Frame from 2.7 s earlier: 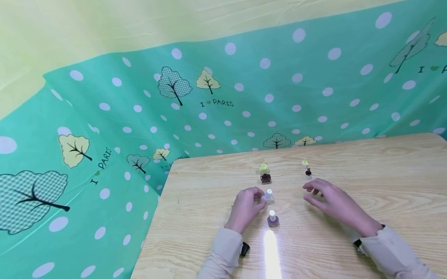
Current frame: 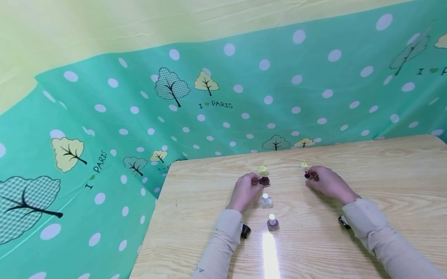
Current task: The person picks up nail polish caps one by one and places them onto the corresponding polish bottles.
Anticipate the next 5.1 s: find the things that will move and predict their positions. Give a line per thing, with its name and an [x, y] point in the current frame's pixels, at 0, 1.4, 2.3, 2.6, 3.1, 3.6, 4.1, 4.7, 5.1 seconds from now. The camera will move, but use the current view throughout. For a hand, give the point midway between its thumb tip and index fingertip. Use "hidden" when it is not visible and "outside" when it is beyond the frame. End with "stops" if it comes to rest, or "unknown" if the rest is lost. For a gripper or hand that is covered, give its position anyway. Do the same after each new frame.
white cap with dark red brush: [308, 176] [296, 175] [289, 180] [285, 182] [283, 183] [284, 183] [284, 184] [284, 185] [281, 186]
left hand: [260, 183] [260, 180] [265, 184] [267, 186] [270, 186] stops
right hand: [305, 181] [294, 179] [286, 183] [283, 185] [280, 187] [282, 188] [278, 186] [282, 188] [284, 190]

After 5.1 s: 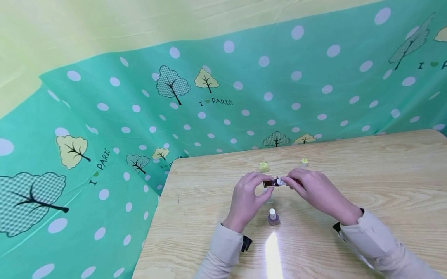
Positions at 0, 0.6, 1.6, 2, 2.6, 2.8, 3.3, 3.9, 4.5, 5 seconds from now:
dark red nail polish bottle: [270, 183] [268, 183] [271, 182] [271, 182] [272, 182] [271, 181] [270, 182] [269, 182] [269, 179] [262, 175]
white cap with dark red brush: [280, 181] [281, 180] [284, 179] [284, 180] [282, 180] [283, 179] [282, 180] [282, 179] [281, 176] [272, 171]
left hand: [271, 185] [269, 185] [273, 183] [273, 183] [274, 184] [272, 183] [271, 183] [272, 182] [272, 180] [263, 175]
right hand: [284, 185] [281, 183] [284, 180] [285, 183] [286, 185] [283, 182] [283, 182] [282, 183] [280, 179] [285, 173]

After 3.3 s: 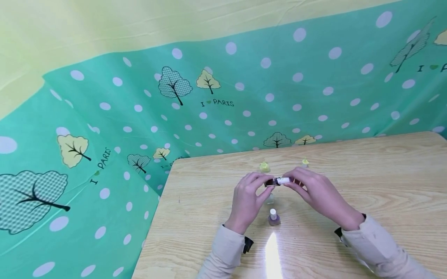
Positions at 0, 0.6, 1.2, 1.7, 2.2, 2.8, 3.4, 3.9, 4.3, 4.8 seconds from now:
dark red nail polish bottle: [270, 183] [270, 182] [270, 179] [263, 175] [259, 177] [261, 181] [263, 184] stops
white cap with dark red brush: [283, 181] [283, 180] [282, 177] [272, 172] [265, 172] [264, 177] stops
left hand: [272, 184] [272, 183] [273, 181] [264, 176] [258, 177] [258, 182] [258, 186] [254, 185] [254, 178] [257, 170]
right hand: [284, 183] [283, 184] [281, 180] [286, 174] [295, 178] [304, 183] [309, 185] [310, 180] [310, 172] [305, 167]

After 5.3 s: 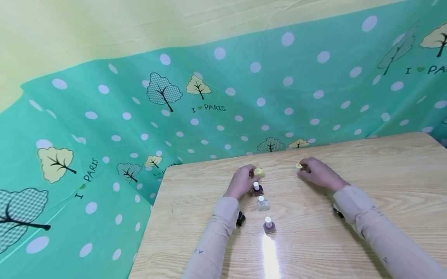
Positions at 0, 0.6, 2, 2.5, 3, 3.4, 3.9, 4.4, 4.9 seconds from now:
yellow nail polish bottle: [258, 172] [255, 172] [251, 178] [254, 184] [256, 187] [260, 189] stops
white cap with yellow brush: [300, 167] [299, 169] [296, 174] [282, 179] [278, 181] [273, 186] [273, 189] stops
left hand: [256, 174] [253, 175] [251, 179] [255, 185] [257, 187] [261, 189] stops
right hand: [297, 170] [297, 175] [291, 178] [279, 182] [273, 185] [269, 191] [269, 194] [270, 193] [273, 192]

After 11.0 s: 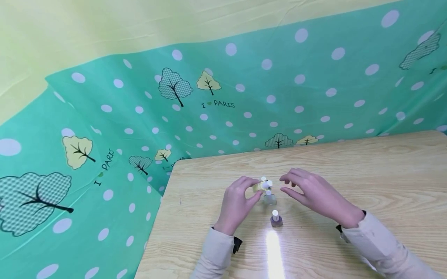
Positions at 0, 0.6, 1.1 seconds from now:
yellow nail polish bottle: [258, 188] [252, 191] [251, 196]
white cap with yellow brush: [267, 184] [256, 189] [254, 192]
left hand: [259, 189] [250, 193] [248, 197]
right hand: [281, 187] [287, 190] [296, 194]

